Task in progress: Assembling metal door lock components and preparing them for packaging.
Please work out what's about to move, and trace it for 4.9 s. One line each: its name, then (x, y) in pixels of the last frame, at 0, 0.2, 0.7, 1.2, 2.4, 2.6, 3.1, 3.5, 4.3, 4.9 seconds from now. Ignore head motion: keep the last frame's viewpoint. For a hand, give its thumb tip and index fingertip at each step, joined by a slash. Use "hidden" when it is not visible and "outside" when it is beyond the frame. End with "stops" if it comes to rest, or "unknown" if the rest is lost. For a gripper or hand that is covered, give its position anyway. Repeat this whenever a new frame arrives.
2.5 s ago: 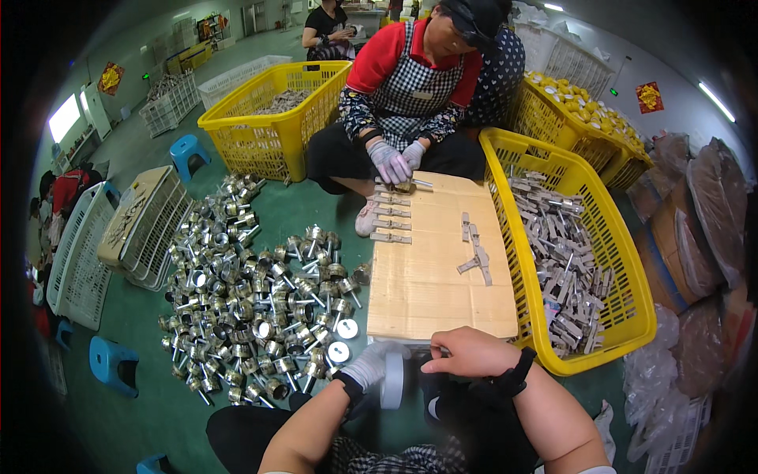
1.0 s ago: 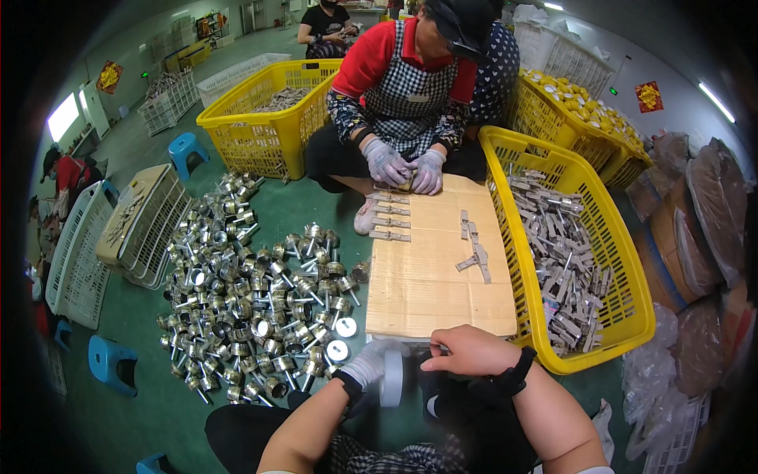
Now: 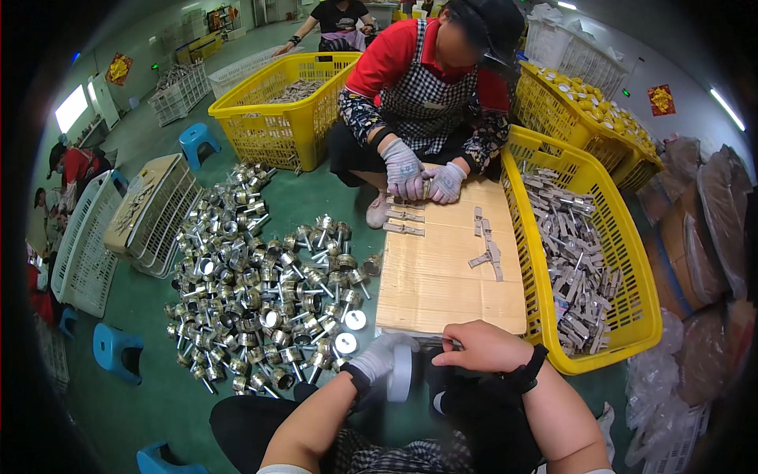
left hand: (407, 356)/(416, 349) (408, 357)/(415, 350) (409, 356)/(415, 349) (408, 355)/(414, 351) (402, 347)/(410, 344) (398, 343)/(408, 343) (402, 348)/(412, 345) (405, 355)/(412, 345) (407, 352)/(415, 344) (410, 359)/(414, 340)
right hand: (438, 364)/(455, 352) (438, 363)/(454, 351) (437, 363)/(455, 352) (436, 365)/(454, 355) (402, 379)/(406, 380) (397, 379)/(404, 385) (400, 379)/(406, 386) (400, 379)/(407, 386) (401, 376)/(406, 385) (397, 384)/(397, 381)

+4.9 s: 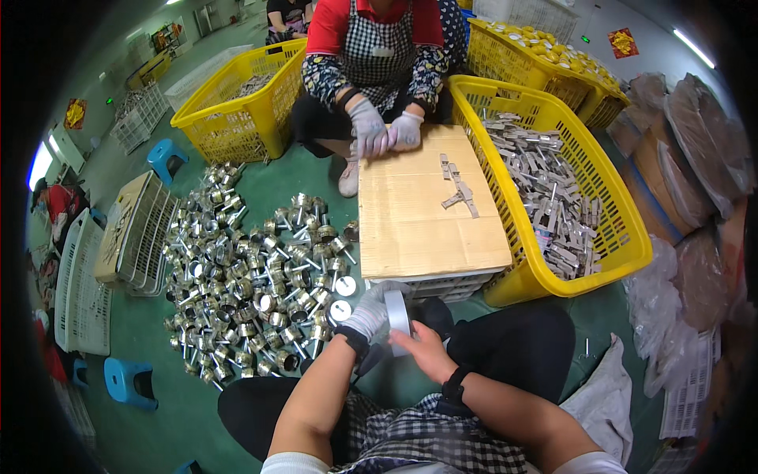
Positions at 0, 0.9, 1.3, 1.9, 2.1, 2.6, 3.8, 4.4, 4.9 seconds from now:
roll of clear tape: (398, 321) (395, 322) (393, 315) (398, 321) (398, 318) (403, 322) (413, 349) (416, 355) (414, 356)
left hand: (403, 310)/(404, 291) (393, 295)/(400, 291) (392, 294)/(396, 282) (394, 290)/(403, 290) (393, 286)/(401, 285) (410, 311)/(412, 292) (415, 331)/(421, 318) (419, 333)/(424, 326) (411, 305)/(416, 294)
right hand: (394, 333)/(394, 333) (393, 324)/(396, 331) (389, 314)/(394, 323) (395, 323)/(402, 332) (395, 322)/(400, 329) (401, 325)/(398, 331) (416, 285)/(422, 284) (409, 294)/(409, 291) (355, 298)/(359, 287)

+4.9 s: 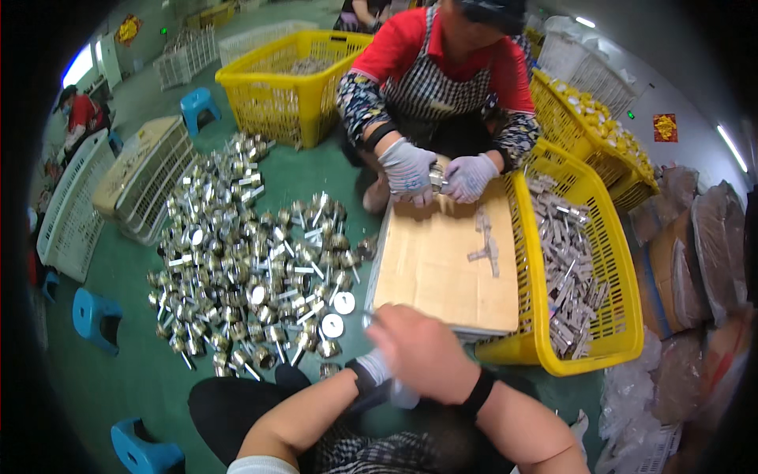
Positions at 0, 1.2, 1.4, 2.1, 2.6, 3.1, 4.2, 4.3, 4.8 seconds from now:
roll of clear tape: (403, 395) (403, 248) (410, 254) (409, 248) stops
left hand: (413, 345)/(421, 336) (414, 222)/(421, 211) (421, 229)/(430, 217) (417, 214)/(427, 209) (416, 217)/(423, 206) (417, 215)/(422, 205) (408, 201)/(415, 201) (411, 199)/(417, 202) (413, 211)/(421, 203)
right hand: (375, 339)/(381, 328) (232, 349)/(237, 324) (234, 341)/(246, 326) (239, 339)/(254, 325) (239, 343)/(254, 327) (245, 343)/(252, 317) (254, 351)/(266, 332) (255, 349)/(267, 331) (260, 348)/(271, 333)

